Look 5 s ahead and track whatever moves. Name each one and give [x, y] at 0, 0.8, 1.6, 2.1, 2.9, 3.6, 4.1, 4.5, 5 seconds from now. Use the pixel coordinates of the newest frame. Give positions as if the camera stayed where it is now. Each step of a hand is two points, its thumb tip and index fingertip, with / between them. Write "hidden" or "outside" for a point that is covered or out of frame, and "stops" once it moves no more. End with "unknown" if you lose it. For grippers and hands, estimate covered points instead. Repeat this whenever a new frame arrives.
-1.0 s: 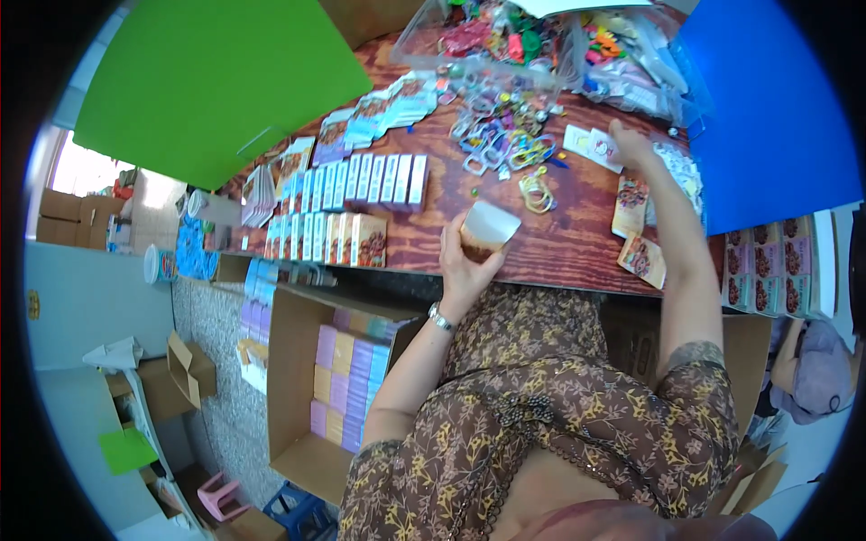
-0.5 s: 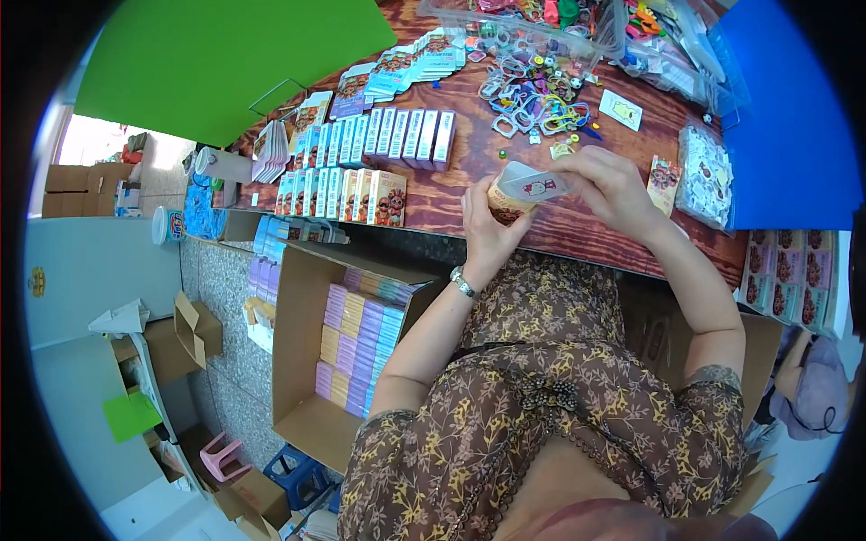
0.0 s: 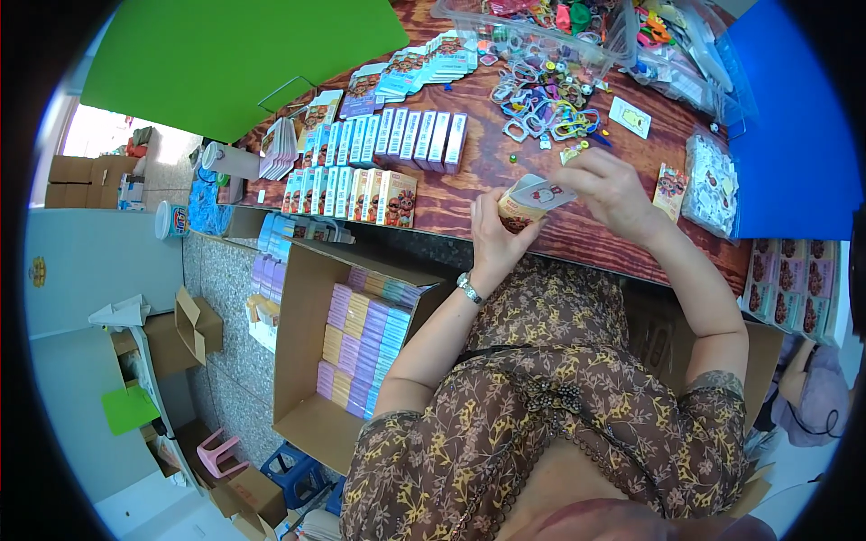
yellow plastic ring trinket: [574, 154] [574, 154] [577, 170] [529, 173] [535, 185] [531, 177] hidden hidden hidden
left hand: [539, 221]/[509, 192] [530, 219]/[504, 184] [529, 221]/[497, 187] [544, 217]/[514, 184] [545, 222]/[510, 176] [545, 219]/[510, 179] [538, 217]/[501, 175] [541, 214]/[506, 169] [544, 220]/[517, 178]
right hand: [577, 186]/[552, 178] [552, 196]/[537, 180] [583, 161]/[588, 155] [545, 163]/[539, 150] [545, 170]/[536, 161] [542, 166]/[535, 156] [544, 195]/[535, 185] [556, 199]/[545, 184] [716, 182]/[714, 171]

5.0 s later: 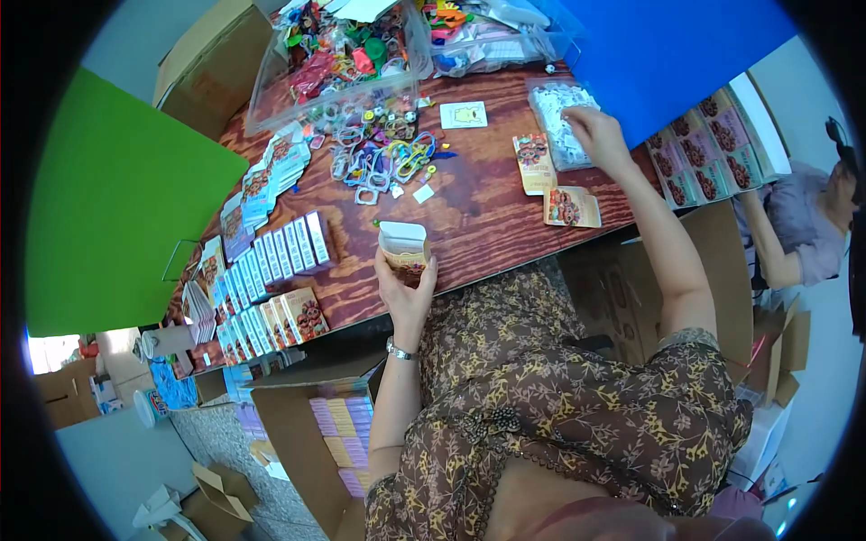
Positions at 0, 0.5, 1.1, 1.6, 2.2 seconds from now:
left hand: [431, 261]/[388, 239] [431, 263]/[396, 234] stops
right hand: [571, 122]/[563, 113] [580, 123]/[586, 108] [565, 127]/[566, 114] [576, 104]/[577, 108] [573, 146]/[580, 137]

